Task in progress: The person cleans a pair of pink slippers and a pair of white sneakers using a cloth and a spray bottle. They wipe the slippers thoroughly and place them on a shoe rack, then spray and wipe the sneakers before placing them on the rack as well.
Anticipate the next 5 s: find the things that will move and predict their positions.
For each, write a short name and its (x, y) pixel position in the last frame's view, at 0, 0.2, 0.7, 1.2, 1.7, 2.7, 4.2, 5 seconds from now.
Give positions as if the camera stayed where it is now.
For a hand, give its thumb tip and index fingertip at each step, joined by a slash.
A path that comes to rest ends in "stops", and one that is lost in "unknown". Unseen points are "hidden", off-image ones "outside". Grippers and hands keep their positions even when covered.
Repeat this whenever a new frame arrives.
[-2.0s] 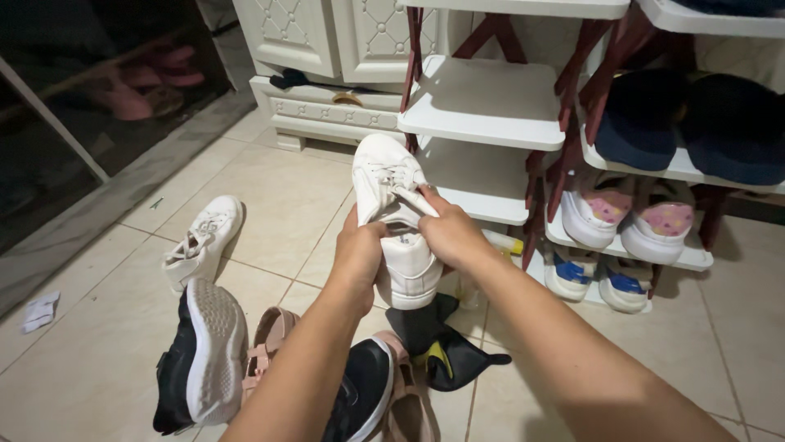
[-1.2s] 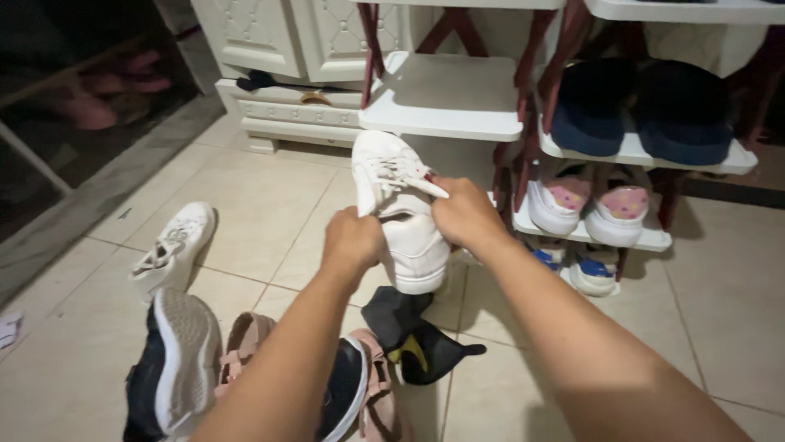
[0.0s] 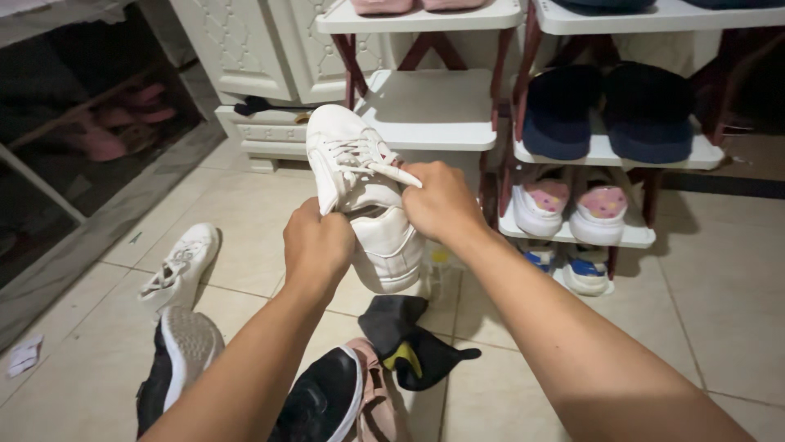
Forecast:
white sneaker: (365, 196) (383, 191) (411, 181) (429, 154) (445, 148) (451, 128) (446, 112) (454, 102)
left hand: (331, 223)/(340, 212) (349, 217)/(358, 204) (373, 203)/(385, 180) (393, 173)/(402, 157) (404, 162)/(407, 159) (411, 123)/(413, 128) (441, 98)/(408, 137) (447, 94)/(415, 100)
right hand: (416, 194)/(395, 175) (432, 190)/(413, 171) (459, 179)/(445, 156) (482, 153)/(464, 129) (494, 147)/(477, 123) (493, 113)/(482, 111) (454, 95)/(483, 96) (457, 92)/(496, 82)

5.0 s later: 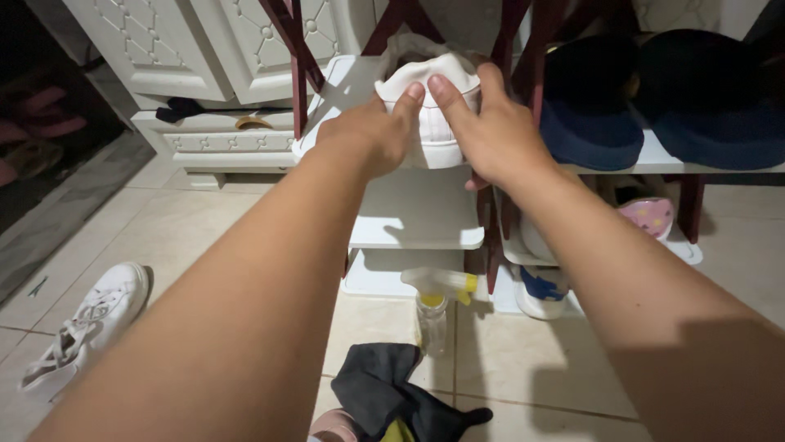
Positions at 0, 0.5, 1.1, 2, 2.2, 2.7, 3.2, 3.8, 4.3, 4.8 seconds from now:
white sneaker: (427, 98) (427, 93) (422, 91) (413, 95) (410, 95) (404, 101) (401, 98) (422, 101) stops
left hand: (416, 88)/(376, 96) (420, 86)/(380, 85) (406, 103)/(380, 108) (392, 131)/(373, 179) (387, 139)/(368, 187) (381, 167)/(367, 183) (400, 176)/(368, 159) (265, 181)/(250, 154) (173, 217)/(164, 191) (16, 296)/(14, 270)
right hand: (429, 87)/(480, 68) (432, 114)/(464, 75) (425, 114)/(462, 70) (402, 143)/(443, 68) (401, 146)/(444, 71) (397, 148)/(444, 69) (397, 150)/(444, 72) (398, 135)/(462, 33) (274, 156)/(274, 142) (131, 206)/(148, 193)

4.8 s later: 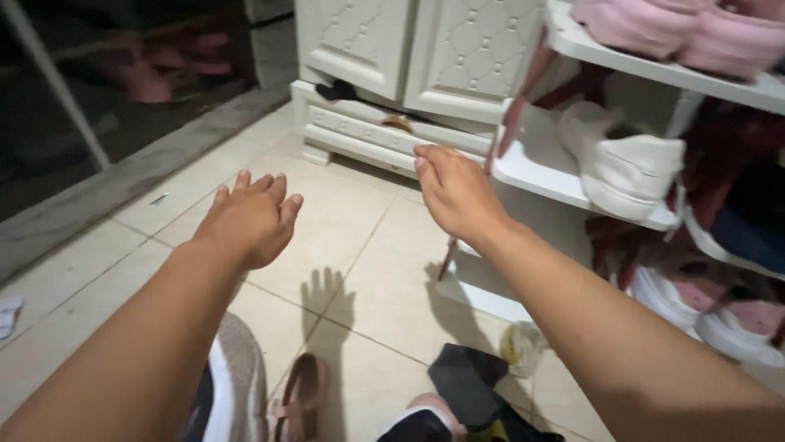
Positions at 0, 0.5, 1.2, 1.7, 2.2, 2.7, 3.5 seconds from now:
left hand: (295, 198)/(280, 177) (243, 214)/(231, 193) (209, 216)/(197, 196) (202, 225)/(188, 210) (205, 239)/(190, 229) (232, 250)/(217, 241) (254, 261)/(255, 249)
right hand: (422, 161)/(419, 154) (340, 165)/(342, 156) (286, 169)/(291, 159) (256, 172)/(260, 165) (249, 190)/(251, 182) (259, 206)/(261, 200) (271, 237)/(273, 228)

